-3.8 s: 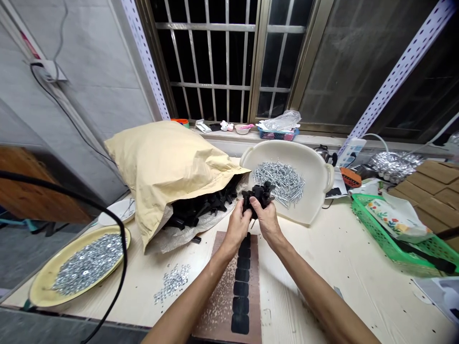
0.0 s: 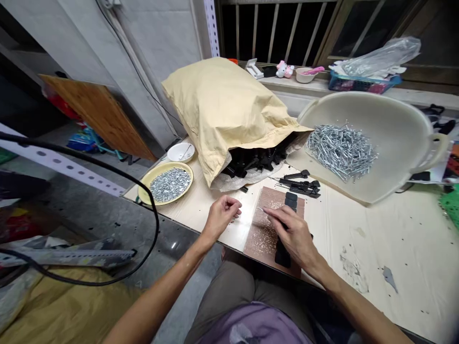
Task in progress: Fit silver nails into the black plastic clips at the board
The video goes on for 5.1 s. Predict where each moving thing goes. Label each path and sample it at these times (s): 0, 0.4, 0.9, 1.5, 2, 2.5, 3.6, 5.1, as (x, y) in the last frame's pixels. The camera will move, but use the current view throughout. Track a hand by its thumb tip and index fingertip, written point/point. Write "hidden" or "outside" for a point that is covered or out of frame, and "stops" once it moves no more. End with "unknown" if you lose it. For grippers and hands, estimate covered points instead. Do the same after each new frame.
black plastic clip with nail: (309, 236) (308, 237) (316, 241) (323, 240) (324, 239) hidden (339, 220) (337, 235)
left hand: (239, 203)/(238, 206) (260, 205)/(259, 206) (267, 209)/(265, 206) (272, 213)/(268, 210) (275, 213)/(271, 211) (286, 215)/(282, 215) (277, 209)/(277, 199) (276, 209)/(276, 199)
right hand: (273, 219)/(264, 209) (272, 215)/(262, 206) (277, 218)/(274, 216) (282, 219)/(280, 220) (284, 220)/(282, 220) (294, 221)/(290, 222) (305, 219)/(298, 223) (305, 223)/(301, 227)

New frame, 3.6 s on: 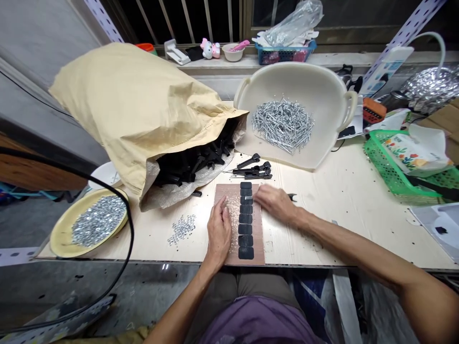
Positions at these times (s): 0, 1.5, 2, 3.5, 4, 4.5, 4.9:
black plastic clip with nail: (290, 198) (291, 212) (296, 209) stops
black plastic clip with nail: hidden hidden (239, 176) (260, 222) (269, 224) (275, 220) (276, 223)
left hand: (228, 209)/(227, 198) (228, 210)/(227, 198) (200, 229)/(205, 217) (206, 212)/(206, 213) (217, 212)/(217, 209) (222, 211)/(222, 212) (223, 212)/(223, 212)
right hand: (257, 210)/(255, 214) (258, 213)/(257, 217) (242, 180)/(243, 178) (224, 217)/(216, 212) (232, 216)/(230, 214) (235, 215)/(236, 214) (236, 216)/(237, 215)

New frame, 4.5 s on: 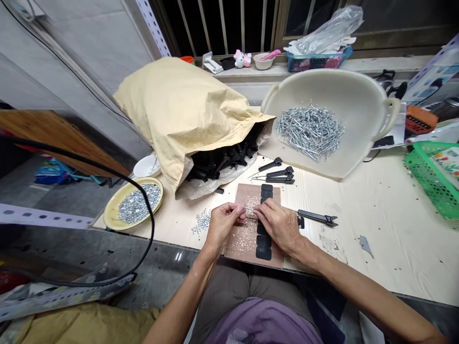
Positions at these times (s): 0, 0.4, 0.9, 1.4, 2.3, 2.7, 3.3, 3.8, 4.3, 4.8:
black plastic clip with nail: (299, 221) (299, 224) (314, 222) (315, 219) (309, 205) (311, 198) (335, 212) (326, 214) (317, 216) (317, 216)
black plastic clip with nail: hidden hidden hidden hidden hidden hidden hidden (267, 176) (268, 171) (280, 195)
left hand: (245, 207)/(244, 208) (246, 208)/(245, 208) (260, 210)/(261, 214) (246, 206)/(248, 199) (245, 205)/(247, 199) (245, 205)/(246, 199) (244, 206)/(246, 198) (218, 223)/(221, 215) (217, 215)/(217, 218) (233, 203)/(234, 206)
right hand: (257, 212)/(257, 212) (258, 213)/(258, 213) (273, 215)/(270, 214) (277, 216)/(275, 219) (276, 203)/(277, 209) (276, 198)/(275, 205) (292, 211)/(292, 213) (262, 180)/(264, 180) (271, 177)/(269, 174) (249, 215)/(239, 209)

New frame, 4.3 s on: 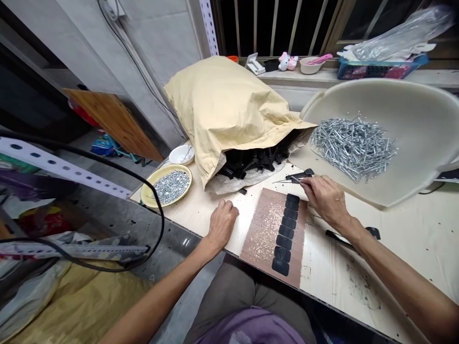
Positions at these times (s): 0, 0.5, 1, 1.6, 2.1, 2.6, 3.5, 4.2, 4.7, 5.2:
black plastic clip with nail: (300, 181) (316, 210) (342, 257) (346, 256) (345, 256) (345, 261) (345, 265) (364, 252) (371, 230) (361, 234)
left hand: (237, 213)/(237, 216) (261, 206)/(259, 209) (268, 211)/(266, 212) (274, 217)/(271, 217) (275, 218)/(273, 218) (277, 219)/(273, 219) (279, 220)/(276, 221) (268, 217)/(269, 207) stops
right hand: (303, 187)/(301, 184) (275, 222)/(265, 213) (281, 224)/(272, 216) (286, 226)/(282, 225) (285, 227)/(283, 226) (286, 228)/(282, 228) (286, 229)/(282, 228) (301, 234)/(297, 238) (303, 216)/(301, 221) (298, 223)/(298, 228)

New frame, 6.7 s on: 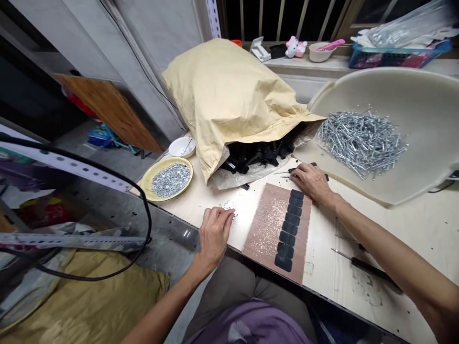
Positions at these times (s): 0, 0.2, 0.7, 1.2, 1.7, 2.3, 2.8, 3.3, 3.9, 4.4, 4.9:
black plastic clip with nail: (301, 174) (301, 173) (302, 170) (308, 202) (332, 236) (313, 241) (331, 248) (340, 246) (358, 245) (361, 228) (358, 211)
left hand: (235, 217)/(237, 211) (235, 215)/(237, 212) (235, 211)/(237, 211) (233, 206)/(236, 206) (238, 207)/(235, 210) (260, 203)/(258, 204) (271, 206)/(268, 203) (281, 208)/(278, 206) (289, 210)/(289, 207) (273, 207)/(275, 197) (272, 206)/(273, 196)
right hand: (291, 177)/(292, 176) (292, 178)/(292, 177) (311, 178)/(307, 174) (308, 211)/(301, 199) (289, 216)/(281, 208) (273, 216)/(263, 207) (284, 217)/(277, 212) (291, 217)/(287, 216) (305, 218)/(302, 219) (308, 225)/(303, 231) (310, 195)/(308, 200)

